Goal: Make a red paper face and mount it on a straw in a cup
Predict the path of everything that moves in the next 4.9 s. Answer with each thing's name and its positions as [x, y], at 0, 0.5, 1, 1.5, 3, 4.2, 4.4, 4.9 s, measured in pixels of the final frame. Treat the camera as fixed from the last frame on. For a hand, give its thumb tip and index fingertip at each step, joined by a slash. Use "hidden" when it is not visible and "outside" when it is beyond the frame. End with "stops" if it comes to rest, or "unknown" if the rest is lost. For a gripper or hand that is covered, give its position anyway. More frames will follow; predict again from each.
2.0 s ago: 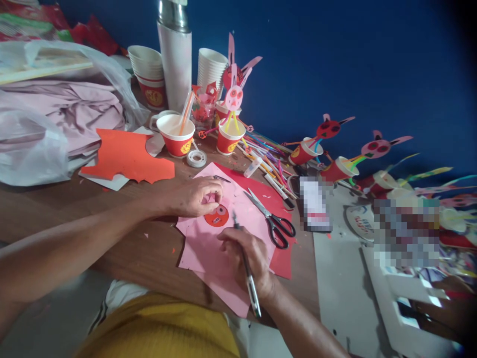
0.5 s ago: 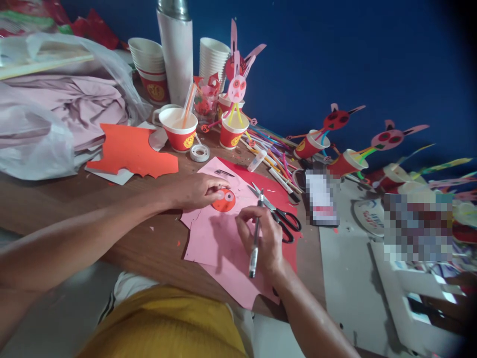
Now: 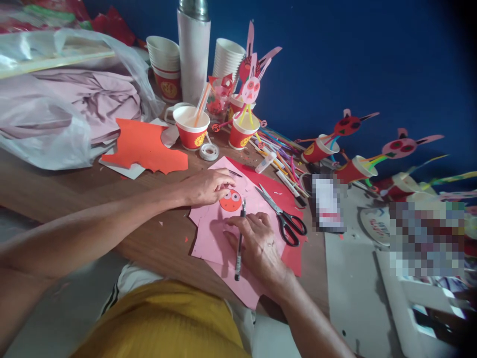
black and clear pen: [240, 242] [236, 237] [237, 244] [231, 265] [221, 273] [230, 269] [230, 270] [256, 218]
right hand: [232, 229]/[227, 223] [235, 226]/[227, 219] [238, 234]/[227, 224] [224, 250]/[213, 245] [211, 261]/[205, 255] [214, 259]/[215, 249] [214, 258]/[215, 248] [243, 207]/[247, 197]

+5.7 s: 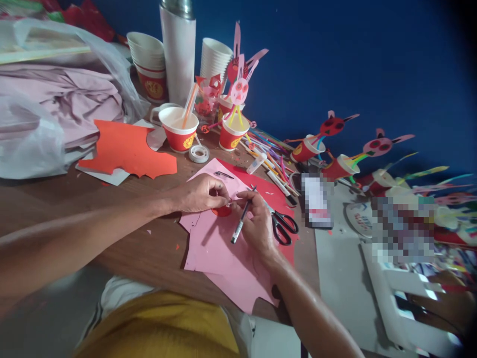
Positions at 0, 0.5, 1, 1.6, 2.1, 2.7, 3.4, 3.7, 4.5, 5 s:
black and clear pen: [243, 216] [244, 218] [250, 212] [244, 197] stops
left hand: [229, 202]/[228, 206] [227, 203]/[225, 206] [221, 195]/[224, 198] [222, 202]/[221, 206] [222, 203]/[219, 209] [221, 204]/[217, 211] [220, 199]/[222, 202] [220, 203]/[225, 207] [221, 207]/[223, 207] [222, 207]/[223, 207]
right hand: [234, 205]/[237, 198] [234, 206]/[238, 199] [263, 205]/[249, 195] [238, 210]/[229, 206] [239, 214]/[228, 211] [235, 220]/[227, 215] [234, 219]/[224, 214] [235, 217]/[225, 213] [234, 216]/[225, 214] [242, 210]/[232, 208]

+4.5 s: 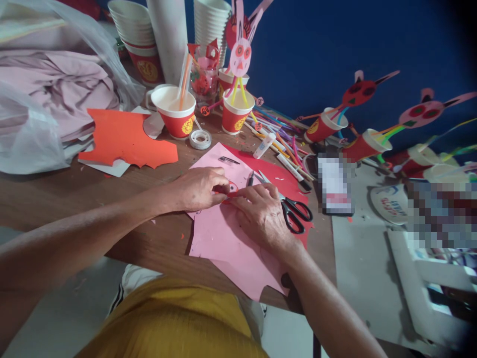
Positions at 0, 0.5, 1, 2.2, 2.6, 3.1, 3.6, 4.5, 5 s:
right hand: [239, 204]/[230, 202] [247, 198]/[236, 196] [247, 200]/[235, 198] [239, 206]/[234, 210] [239, 205]/[233, 209] [236, 203]/[231, 207] [235, 203]/[229, 202] [243, 202]/[234, 198] [243, 202]/[234, 199]

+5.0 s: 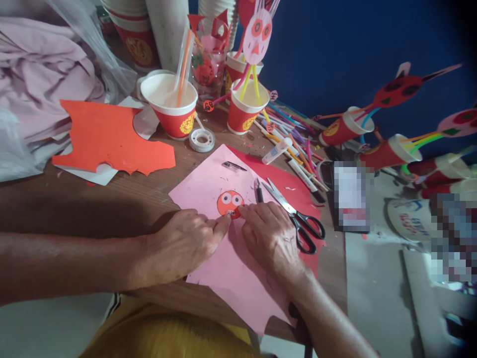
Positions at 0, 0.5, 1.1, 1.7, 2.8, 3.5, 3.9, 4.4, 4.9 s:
right hand: [249, 218]/[239, 213] [250, 218]/[240, 213] [251, 218]/[240, 213] [254, 216]/[242, 212] [247, 221]/[237, 219] [240, 221]/[238, 220] [241, 215]/[239, 219] stops

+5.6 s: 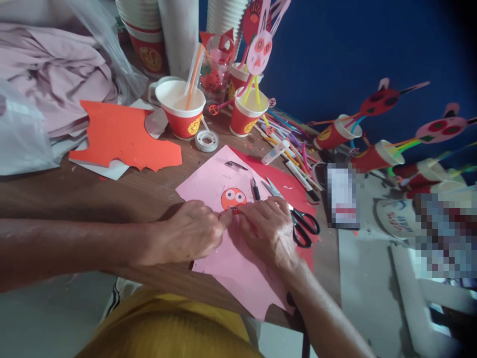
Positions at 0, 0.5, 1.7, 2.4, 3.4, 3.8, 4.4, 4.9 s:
left hand: [215, 226]/[226, 215] [216, 224]/[228, 213] [217, 225]/[225, 211] [216, 225]/[223, 217] [214, 225]/[220, 219] [215, 224]/[222, 217] [215, 224]/[222, 219] [214, 225]/[218, 221]
right hand: [243, 212]/[239, 212] [239, 216]/[235, 213] [244, 217]/[235, 216] [243, 215]/[234, 215] [241, 215]/[231, 213] [252, 212]/[238, 207] [246, 214]/[236, 213] [251, 219]/[236, 206]

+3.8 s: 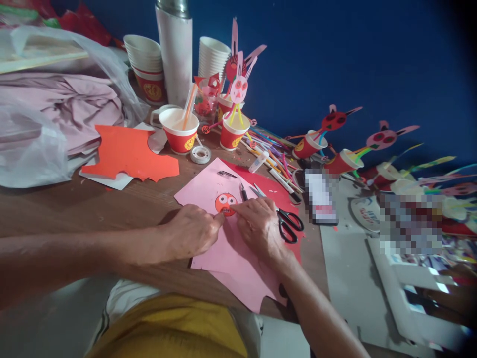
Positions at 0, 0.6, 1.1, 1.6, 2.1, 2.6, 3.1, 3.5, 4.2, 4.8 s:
left hand: [211, 226]/[217, 221] [211, 226]/[217, 222] [210, 227]/[213, 224] [210, 227]/[213, 224] [210, 227]/[213, 222] [211, 227]/[215, 221] [210, 226]/[216, 221] [213, 224]/[220, 215] [217, 213]/[219, 209] [219, 213]/[219, 209]
right hand: [243, 212]/[230, 209] [238, 214]/[229, 214] [242, 217]/[228, 206] [244, 216]/[229, 203] [243, 216]/[227, 206] [244, 217]/[229, 208] [246, 213]/[233, 207] [236, 212]/[230, 206] [230, 215]/[226, 211] [229, 216]/[226, 214]

